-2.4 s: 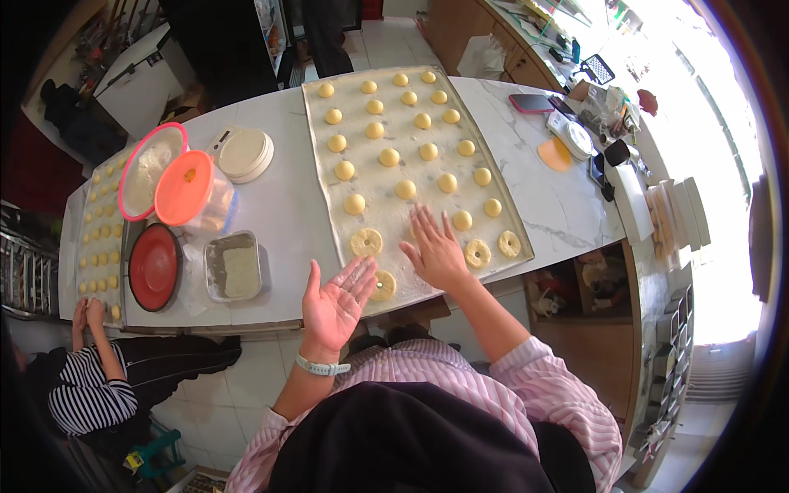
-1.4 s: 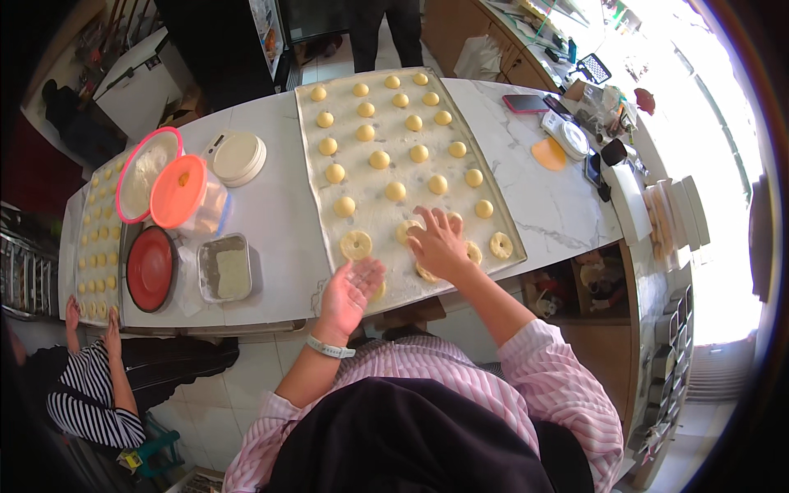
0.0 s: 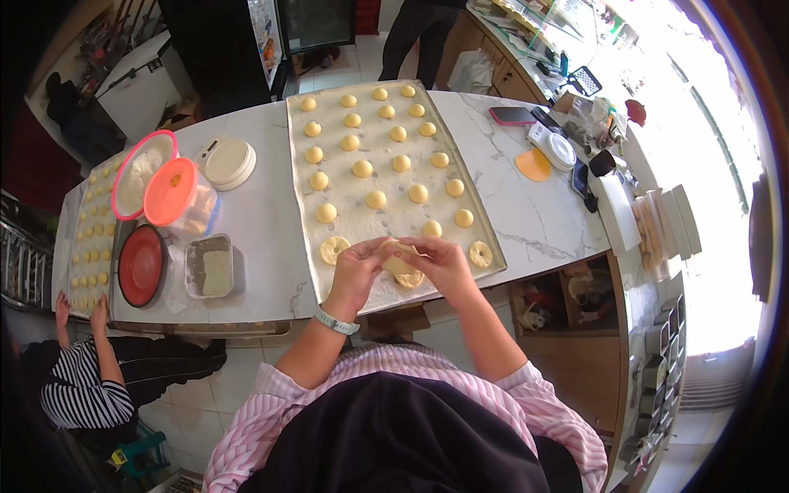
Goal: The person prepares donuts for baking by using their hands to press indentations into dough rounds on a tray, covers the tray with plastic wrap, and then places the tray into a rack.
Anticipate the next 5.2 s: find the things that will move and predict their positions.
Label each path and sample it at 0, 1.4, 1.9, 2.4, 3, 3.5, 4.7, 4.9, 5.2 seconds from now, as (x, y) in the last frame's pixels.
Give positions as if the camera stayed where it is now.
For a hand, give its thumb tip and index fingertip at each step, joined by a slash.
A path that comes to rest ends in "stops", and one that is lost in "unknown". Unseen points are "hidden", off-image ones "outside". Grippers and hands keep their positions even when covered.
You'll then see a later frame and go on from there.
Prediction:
pale yellow dough round: (397, 259) (407, 270) (400, 272) (383, 242) stops
pale yellow dough round: (432, 229) (432, 229) (432, 229) (432, 229) (432, 229) (430, 232) (411, 243) (408, 239) (405, 247)
left hand: (388, 246)/(391, 238) (399, 252)/(404, 255) (393, 252)/(398, 258) (332, 231)/(340, 230) (320, 244)/(330, 244) (325, 245)/(335, 245) (403, 248)/(409, 246) (401, 242)/(409, 239) (399, 251)/(396, 235)
right hand: (406, 253)/(403, 239) (419, 257)/(416, 243) (406, 265)/(404, 249) (387, 240)/(389, 230) (412, 257)/(424, 224) (433, 239)/(433, 217) (409, 272)/(417, 251) (411, 269)/(417, 248) (414, 256)/(414, 238)

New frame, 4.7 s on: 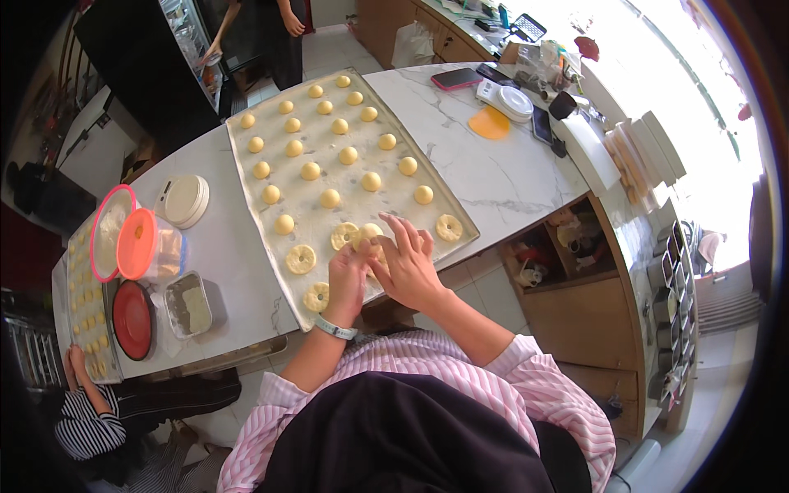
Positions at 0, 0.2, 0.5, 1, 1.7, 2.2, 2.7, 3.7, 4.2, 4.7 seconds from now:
pale yellow dough round: (369, 235) (362, 233) (360, 241) (334, 275) (361, 278) (388, 256) (399, 250) (394, 251) (401, 215) (391, 212)
left hand: (364, 242)/(371, 237) (359, 236)/(368, 230) (359, 246)/(353, 230) (329, 265)/(330, 250) (356, 262)/(363, 256) (377, 241)/(382, 240) (389, 236)/(393, 236) (385, 236)/(390, 240) (319, 229)/(326, 223) (181, 307)/(170, 301)
right hand: (375, 264)/(378, 241) (375, 261)/(375, 238) (374, 248)/(371, 229) (349, 271)/(347, 257) (369, 265)/(365, 251) (392, 249)/(386, 234) (405, 239)/(397, 229) (403, 245)/(398, 228) (400, 215)/(396, 209) (446, 184)/(444, 176)

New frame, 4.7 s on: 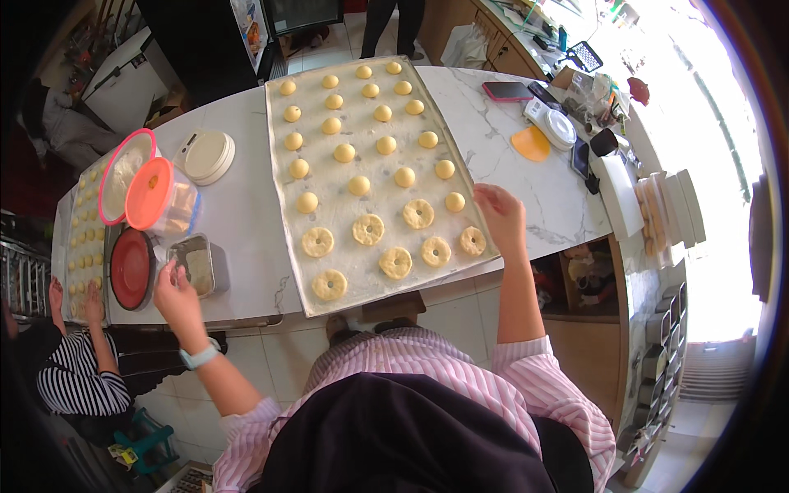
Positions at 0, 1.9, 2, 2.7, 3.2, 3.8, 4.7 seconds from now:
pale yellow dough round: (455, 201) (455, 201) (455, 201) (454, 201) (423, 234) (426, 238) (409, 242)
left hand: (183, 269)/(173, 260) (371, 258)/(370, 253) (369, 258)/(368, 253) (368, 255)/(375, 255) (408, 237)/(415, 237) (415, 236)/(410, 222) (399, 231)/(401, 224)
right hand: (479, 196)/(478, 188) (444, 218)/(449, 189) (446, 218)/(450, 189) (457, 213)/(456, 205) (419, 255)/(425, 237) (429, 240)/(427, 223) (419, 229)/(412, 216)

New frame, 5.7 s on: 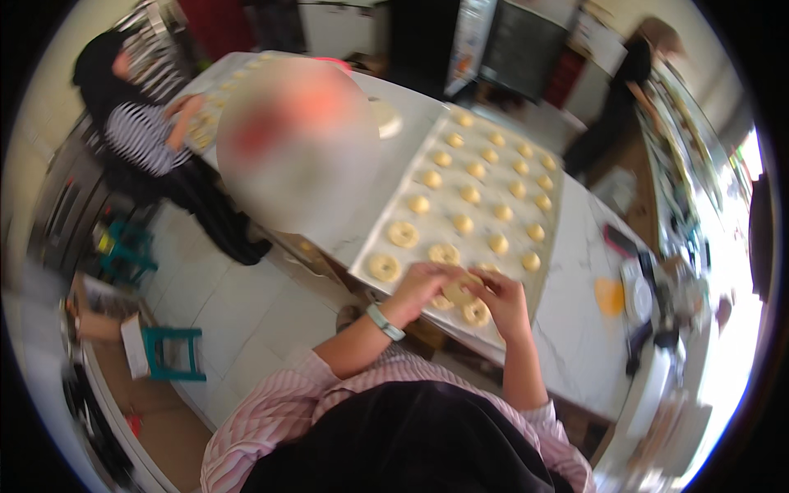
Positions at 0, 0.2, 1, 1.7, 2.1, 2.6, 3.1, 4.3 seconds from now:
pale yellow dough round: (460, 288) (473, 303) (505, 311) (521, 289) stops
left hand: (457, 272)/(461, 274) (470, 281)/(474, 283) (498, 283)/(499, 287) (275, 222)/(285, 223) (258, 225)/(271, 229) (353, 185)/(390, 202) (343, 193)/(367, 202) (407, 210)/(414, 216)
right hand: (474, 285)/(475, 273) (484, 292)/(483, 278) (509, 311)/(507, 307) (399, 165)/(395, 164) (308, 195)/(310, 194) (387, 218)/(407, 196) (409, 222)/(421, 201) (405, 227)/(417, 214)

